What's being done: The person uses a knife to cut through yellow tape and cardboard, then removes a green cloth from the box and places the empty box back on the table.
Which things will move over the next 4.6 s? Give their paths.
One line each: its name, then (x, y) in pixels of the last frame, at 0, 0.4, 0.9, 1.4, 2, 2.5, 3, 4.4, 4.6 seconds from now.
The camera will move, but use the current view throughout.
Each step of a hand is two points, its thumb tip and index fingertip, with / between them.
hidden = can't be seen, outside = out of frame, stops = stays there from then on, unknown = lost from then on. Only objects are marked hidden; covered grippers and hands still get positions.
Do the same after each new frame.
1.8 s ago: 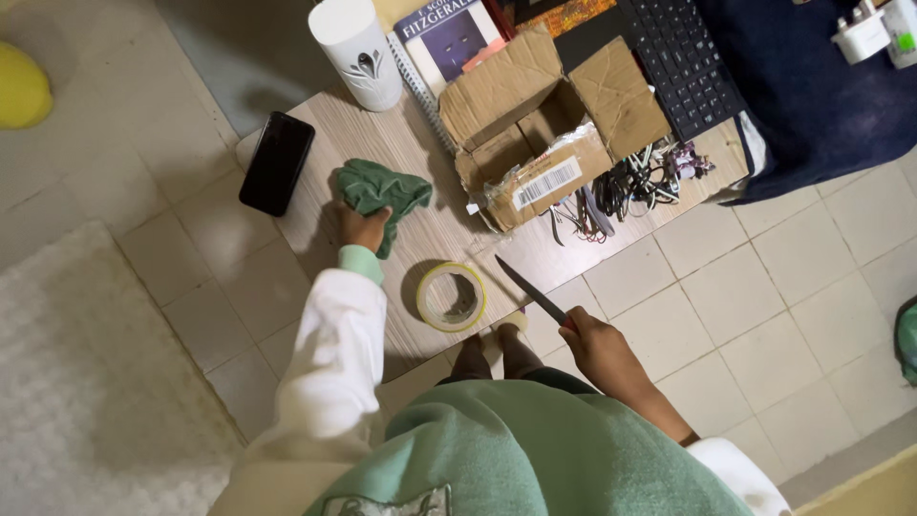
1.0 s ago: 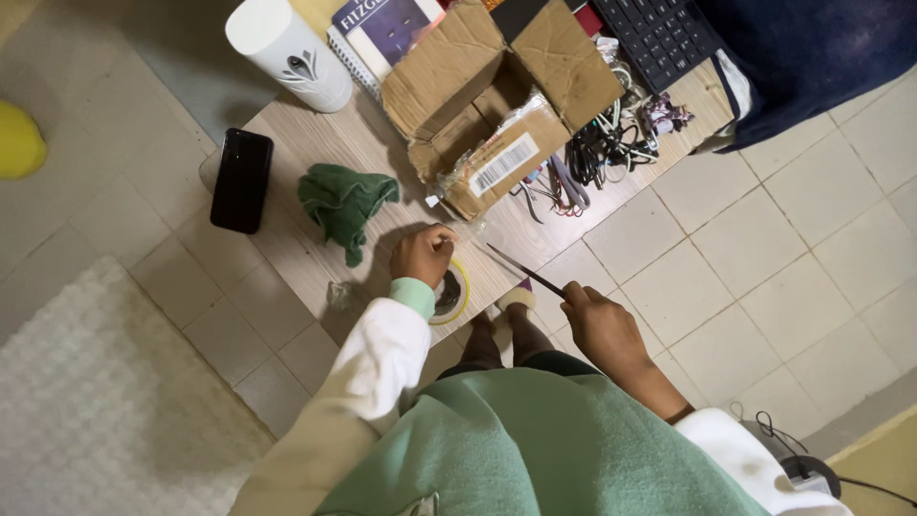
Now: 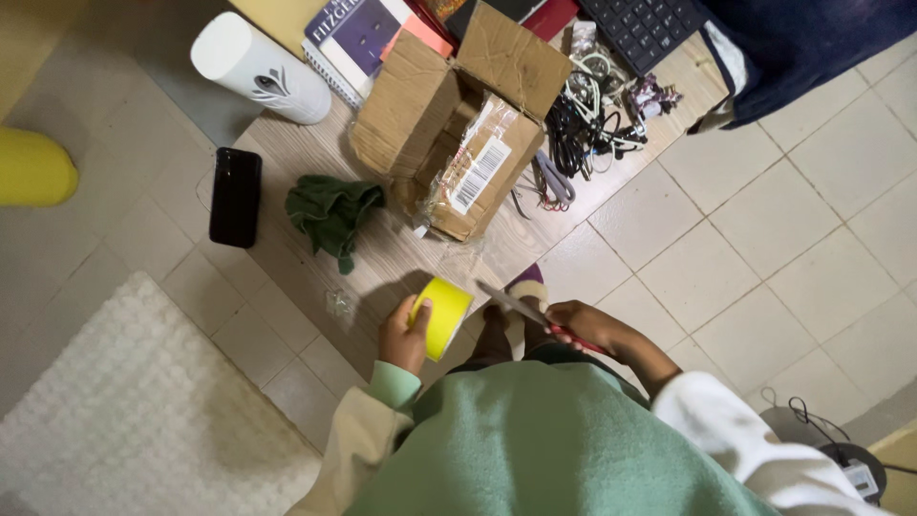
red-handled knife: (542, 318) (541, 312) (455, 257) (467, 252) (474, 237) (515, 278) (468, 340) (455, 286) (468, 287)
yellow tape roll: (440, 317) (436, 327) (443, 328) (451, 330) (439, 363) (432, 360) (425, 365) (432, 307) (439, 299)
cardboard box: (456, 132) (456, 132) (454, 143) (461, 147) (486, 134) (461, 153) (427, 186) (380, 172) (382, 171)
left hand: (429, 301)/(421, 297) (423, 304)/(421, 320) (442, 310)/(436, 320) (453, 310)/(432, 313) (440, 340)/(416, 355) (421, 328)/(409, 351) (408, 330)/(398, 349) (421, 298)/(419, 273) (430, 291)/(421, 269)
right hand: (552, 313)/(552, 333) (553, 316)/(561, 328) (474, 257)/(445, 225) (484, 246)/(470, 238) (487, 228)/(469, 210) (523, 305)/(522, 286) (486, 341)/(485, 349) (475, 289)/(490, 305) (484, 285)/(501, 304)

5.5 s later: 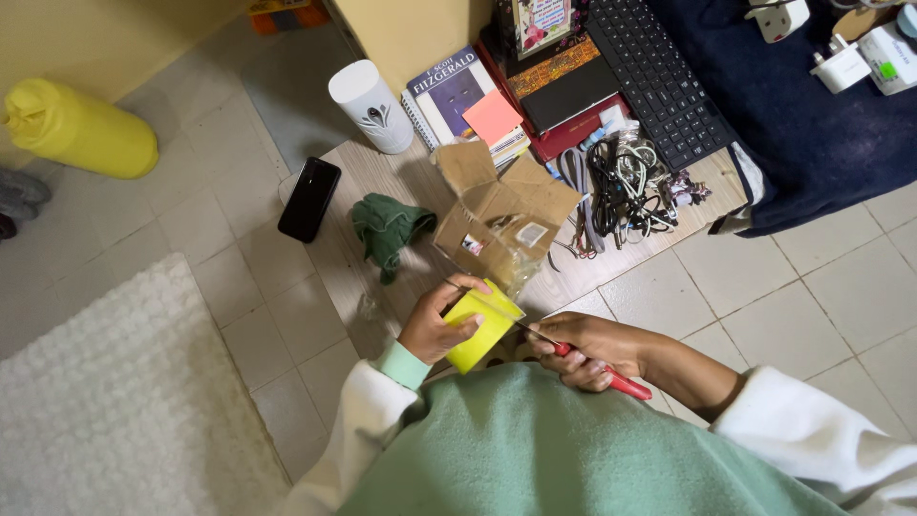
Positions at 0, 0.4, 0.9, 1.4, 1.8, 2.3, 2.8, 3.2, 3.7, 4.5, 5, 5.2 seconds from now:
red-handled knife: (545, 340) (527, 321) (537, 328) (531, 323) (526, 320) (527, 347) (520, 338) (523, 329) (592, 320) (558, 310) (575, 292) (607, 293)
yellow tape roll: (481, 325) (488, 322) (477, 315) (476, 318) (468, 312) (481, 310) (471, 308) (472, 311) (462, 304) (485, 307) stops
left hand: (482, 319)/(485, 291) (498, 319)/(491, 293) (488, 307)/(479, 283) (484, 312)/(481, 281) (478, 309)/(474, 276) (487, 327)/(485, 286) (486, 314)/(481, 279) (490, 316)/(483, 279) (477, 298)/(470, 259) (499, 285)/(489, 256) stops
right hand: (532, 330)/(557, 352) (537, 319)/(547, 346) (543, 323)/(555, 353) (538, 316)/(553, 348) (532, 309)/(537, 339) (531, 341)/(548, 370) (525, 335)/(545, 367) (532, 332)/(549, 365) (598, 333)/(610, 341) (558, 325)/(562, 314) (574, 308)/(574, 316) (611, 302)/(619, 321)

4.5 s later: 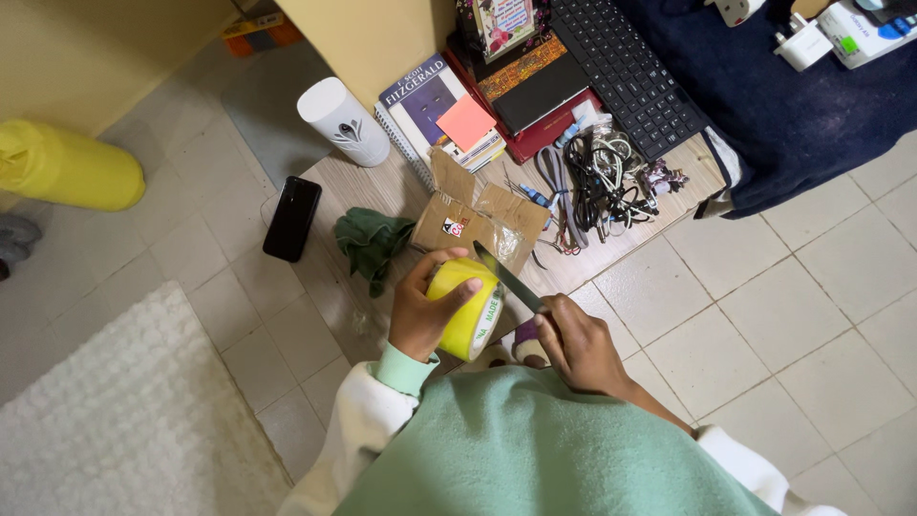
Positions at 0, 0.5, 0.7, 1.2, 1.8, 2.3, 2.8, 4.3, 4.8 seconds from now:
red-handled knife: (537, 305) (554, 286) (584, 285) (555, 347) (493, 308) (524, 317) (640, 196) (594, 329) (602, 340)
yellow tape roll: (464, 307) (470, 309) (467, 306) (457, 298) (445, 293) (449, 290) (453, 295) (479, 293) (480, 292)
left hand: (475, 284)/(466, 256) (478, 284)/(468, 257) (473, 282)/(464, 255) (452, 268)/(447, 244) (444, 262)/(438, 238) (445, 257)/(442, 233) (452, 264)/(447, 238) (493, 268)/(483, 241) (497, 269)/(485, 240)
right hand: (538, 320)/(541, 308) (554, 302)/(555, 310) (588, 293)/(598, 311) (557, 346)/(558, 336) (489, 313)/(486, 313) (550, 321)/(532, 312) (630, 215)/(647, 214) (603, 329)/(634, 365) (601, 328)/(632, 367)

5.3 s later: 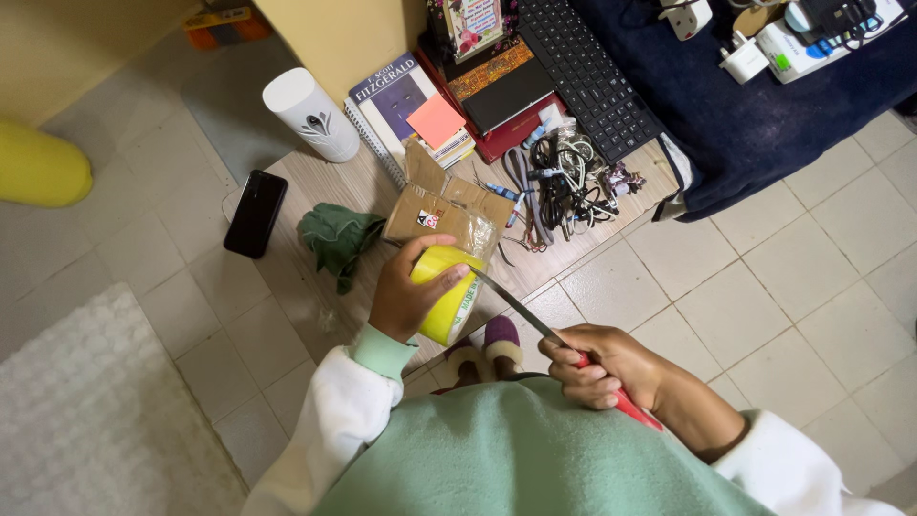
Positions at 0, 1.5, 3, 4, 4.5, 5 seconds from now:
red-handled knife: (562, 344) (485, 251) (556, 317) (522, 338) (511, 333) (551, 290)
yellow tape roll: (447, 294) (441, 294) (433, 293) (446, 303) (437, 298) (429, 298)
left hand: (464, 270)/(451, 243) (452, 262)/(430, 240) (437, 256)/(435, 241) (443, 261)/(453, 249) (426, 250)/(439, 241) (425, 255)/(430, 243)
right hand: (555, 326)/(588, 357) (480, 264)/(493, 258) (556, 308)/(582, 337) (528, 341)/(552, 365) (517, 326)/(534, 357) (548, 274)/(559, 307)

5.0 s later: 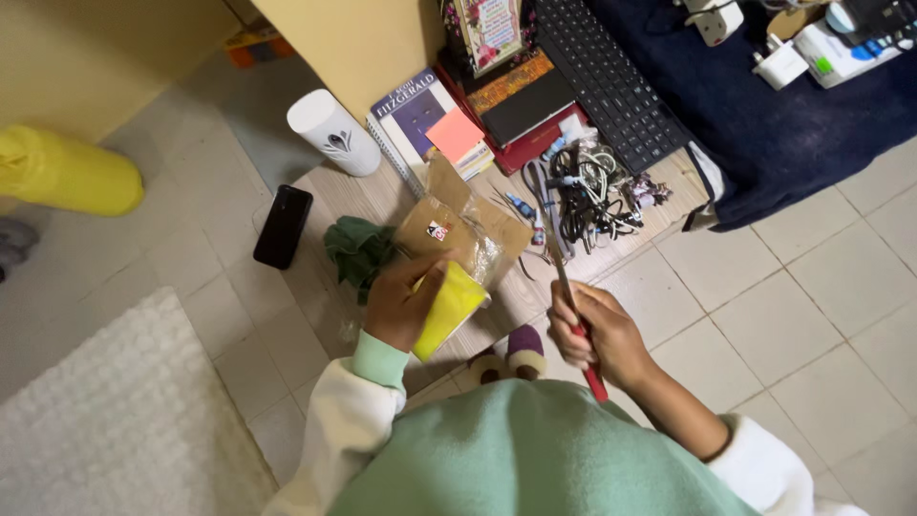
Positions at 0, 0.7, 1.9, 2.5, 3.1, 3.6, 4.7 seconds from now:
red-handled knife: (570, 304) (519, 287) (492, 262) (491, 217) (570, 139) (600, 145) (534, 184)
yellow tape roll: (447, 308) (459, 310) (443, 292) (423, 332) (354, 302) (336, 212) (302, 194)
cardboard box: (461, 226) (462, 220) (484, 216) (490, 217) (518, 153) (531, 179) (461, 271)
left hand: (443, 266)/(450, 253) (457, 272)/(463, 256) (415, 240)/(430, 225) (433, 284)/(429, 240) (357, 282)/(340, 246) (361, 227)/(359, 193) (426, 284)/(412, 207)
right hand: (567, 287)/(578, 321) (495, 307)/(523, 297) (479, 280)/(482, 253) (488, 251)/(498, 242) (546, 163)/(566, 172) (573, 173)/(582, 166) (510, 216)/(524, 204)

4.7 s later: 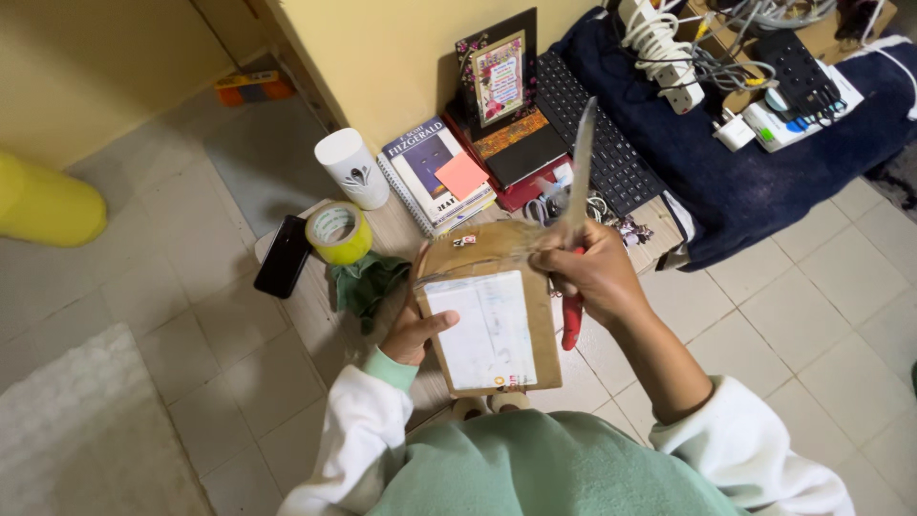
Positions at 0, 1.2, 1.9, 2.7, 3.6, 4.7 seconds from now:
red-handled knife: (576, 229) (502, 305) (483, 343) (483, 343) hidden hidden
cardboard box: (487, 308) (360, 321) (393, 298) (416, 298) (430, 289) (424, 290)
left hand: (455, 321)/(431, 248) (378, 397)/(254, 332) (406, 373)/(291, 295) (405, 319)/(337, 263) (428, 314)/(377, 264) (431, 337)/(400, 290)
right hand: (538, 257)/(550, 247) (458, 303)/(452, 290) (545, 261)/(485, 251) (501, 300)/(498, 286) (478, 254)/(493, 203) (507, 267)/(492, 222)

